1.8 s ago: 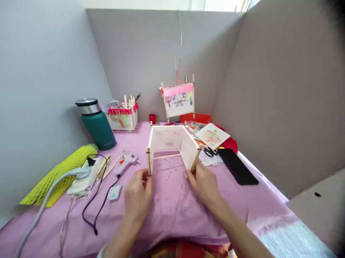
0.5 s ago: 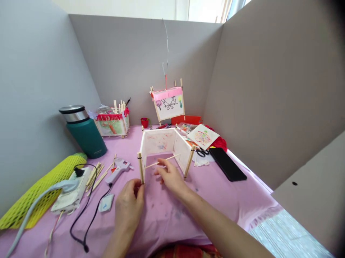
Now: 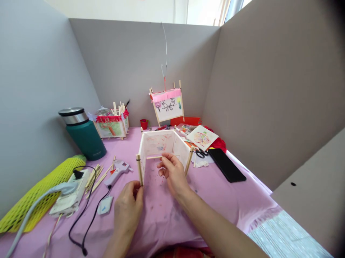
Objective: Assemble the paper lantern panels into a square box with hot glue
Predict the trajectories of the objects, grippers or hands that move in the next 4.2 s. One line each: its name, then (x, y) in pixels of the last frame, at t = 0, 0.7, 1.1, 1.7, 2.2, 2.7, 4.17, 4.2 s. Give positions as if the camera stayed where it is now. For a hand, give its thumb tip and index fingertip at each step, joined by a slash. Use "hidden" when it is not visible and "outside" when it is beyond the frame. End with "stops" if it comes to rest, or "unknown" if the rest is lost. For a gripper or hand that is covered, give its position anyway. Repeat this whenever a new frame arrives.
thin wooden stick: (163, 157) (215, 215) (203, 186) stops
paper panel with butterfly drawing: (202, 138) (202, 138) (202, 138) (202, 133) (256, 135) (191, 189) (168, 180) (169, 180)
left hand: (141, 187)/(141, 186) (142, 186)/(141, 185) (143, 187)/(139, 187) (143, 188)/(141, 192) (142, 188)/(140, 186) (146, 189)/(148, 190) (145, 188)/(144, 182) (144, 187)/(143, 182)
right hand: (162, 157)/(163, 155) (209, 207)/(216, 217) (209, 147)/(207, 146) (208, 132)/(210, 133) (260, 151)/(264, 151) (204, 186)/(203, 186) (189, 172)/(187, 170) (189, 172)/(187, 170)

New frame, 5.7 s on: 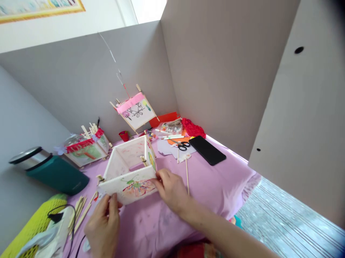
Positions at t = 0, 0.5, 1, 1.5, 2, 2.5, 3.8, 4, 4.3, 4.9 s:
three-sided paper lantern frame: (128, 163) (135, 160) (133, 159) (134, 159) (134, 159) (133, 160) (129, 160) (129, 160) (127, 161) (132, 158)
paper panel with butterfly drawing: (131, 187) (142, 185) (144, 183) (146, 181) (145, 178) (141, 181) (136, 180) stops
left hand: (116, 198)/(118, 199) (125, 197)/(122, 192) (123, 197)/(125, 199) (123, 196)/(123, 194) (120, 194)/(120, 191) (119, 193)/(114, 188) (128, 171)/(136, 168) (129, 170)/(136, 166) (131, 168)/(137, 165) (130, 166)/(137, 165)
right hand: (153, 180)/(156, 180) (161, 176)/(163, 178) (161, 174)/(164, 174) (163, 172)/(165, 172) (163, 170)/(164, 171) (161, 173)/(162, 175) (152, 151)/(152, 152) (153, 152)/(152, 153) (149, 156)/(148, 155) (155, 174)/(160, 176)

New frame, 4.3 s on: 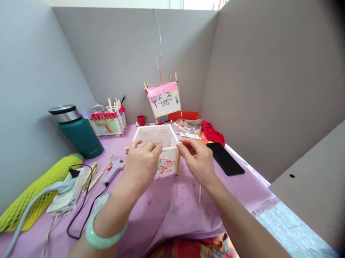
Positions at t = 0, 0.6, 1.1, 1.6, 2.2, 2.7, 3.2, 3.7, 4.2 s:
left hand: (157, 151)/(162, 150) (158, 149)/(162, 150) (158, 148)/(163, 150) (156, 150)/(164, 149) (129, 177)/(127, 166) (138, 178)/(139, 173) stops
right hand: (181, 145)/(179, 144) (176, 164)/(179, 168) (176, 165)/(178, 168) (174, 166)/(177, 168) (175, 166)/(179, 170) stops

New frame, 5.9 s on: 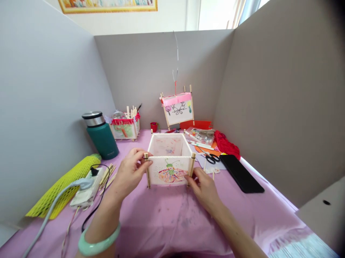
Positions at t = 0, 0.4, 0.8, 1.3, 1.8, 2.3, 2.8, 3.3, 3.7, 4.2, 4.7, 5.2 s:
paper panel with butterfly drawing: (169, 171) (170, 172) (170, 170) (170, 171) (171, 170) (168, 171) (166, 171) (170, 171) (169, 169) (168, 157) (173, 174) (172, 178)
left hand: (151, 160)/(153, 159) (153, 158)/(153, 160) (153, 158)/(154, 159) (167, 156)/(169, 150) (183, 160)/(185, 159) (181, 157)/(183, 160) (182, 157)/(185, 157) (165, 169)/(169, 159) (152, 179)/(152, 172) (145, 153)/(147, 145) (168, 157)/(173, 156) (168, 155)/(173, 152)
right hand: (187, 175)/(191, 180) (187, 174)/(191, 180) (194, 165)/(197, 157) (193, 165)/(194, 154) (188, 176)/(188, 176) (187, 176)/(187, 177) (189, 159)/(191, 153) (189, 157)/(192, 160) (191, 156)/(192, 159) (194, 154)/(195, 157) (190, 179)/(190, 180) (188, 176)/(188, 180)

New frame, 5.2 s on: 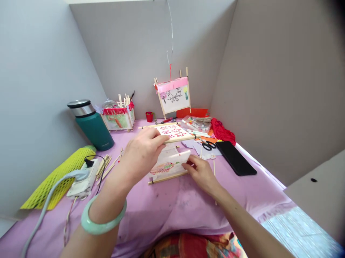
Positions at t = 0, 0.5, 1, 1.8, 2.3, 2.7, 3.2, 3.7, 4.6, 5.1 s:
thin wooden stick: (215, 173) (215, 173) (217, 183) (211, 174) (193, 166) (181, 161) (167, 155) stops
paper panel with butterfly drawing: (169, 165) (178, 200) (177, 200) (177, 200) (177, 200) (177, 200) (177, 200) (177, 200) (177, 201) (176, 176)
left hand: (163, 142)/(169, 140) (162, 144)/(169, 142) (162, 143)/(168, 140) (164, 139)/(167, 137) (162, 129)/(166, 126) (162, 130)/(166, 128) (162, 130)/(165, 128) (161, 140)/(167, 138) (147, 191)/(160, 184) (150, 180)/(157, 176)
right hand: (184, 163)/(185, 167) (196, 183)/(186, 183) (216, 173)/(221, 181) (210, 168)/(210, 172) (172, 152)/(170, 153) (171, 157)/(170, 158) (166, 150)/(166, 153) (166, 151)/(168, 153) (193, 181)/(184, 180) (194, 170)/(189, 171)

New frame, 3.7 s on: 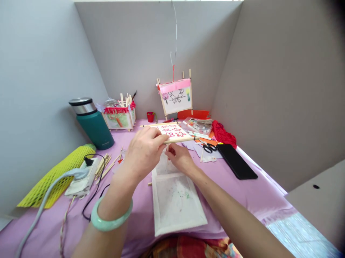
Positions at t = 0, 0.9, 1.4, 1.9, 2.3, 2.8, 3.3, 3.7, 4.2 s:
paper panel with butterfly drawing: (177, 202) (178, 203) (177, 178) (173, 167) (173, 166) (206, 178) (206, 159) (204, 158) (207, 159)
left hand: (163, 141)/(169, 139) (147, 192)/(160, 186) (150, 181)/(157, 177) (154, 176)/(155, 176) (154, 176)/(155, 177) (150, 183)/(154, 180) (170, 179)/(174, 173) (185, 175)/(193, 171) (176, 181)/(178, 181)
right hand: (167, 152)/(169, 155) (194, 183)/(185, 182) (195, 172)/(190, 173) (192, 168)/(190, 172) (191, 170)/(191, 174) (209, 171)/(202, 170) (209, 166)/(208, 167) stops

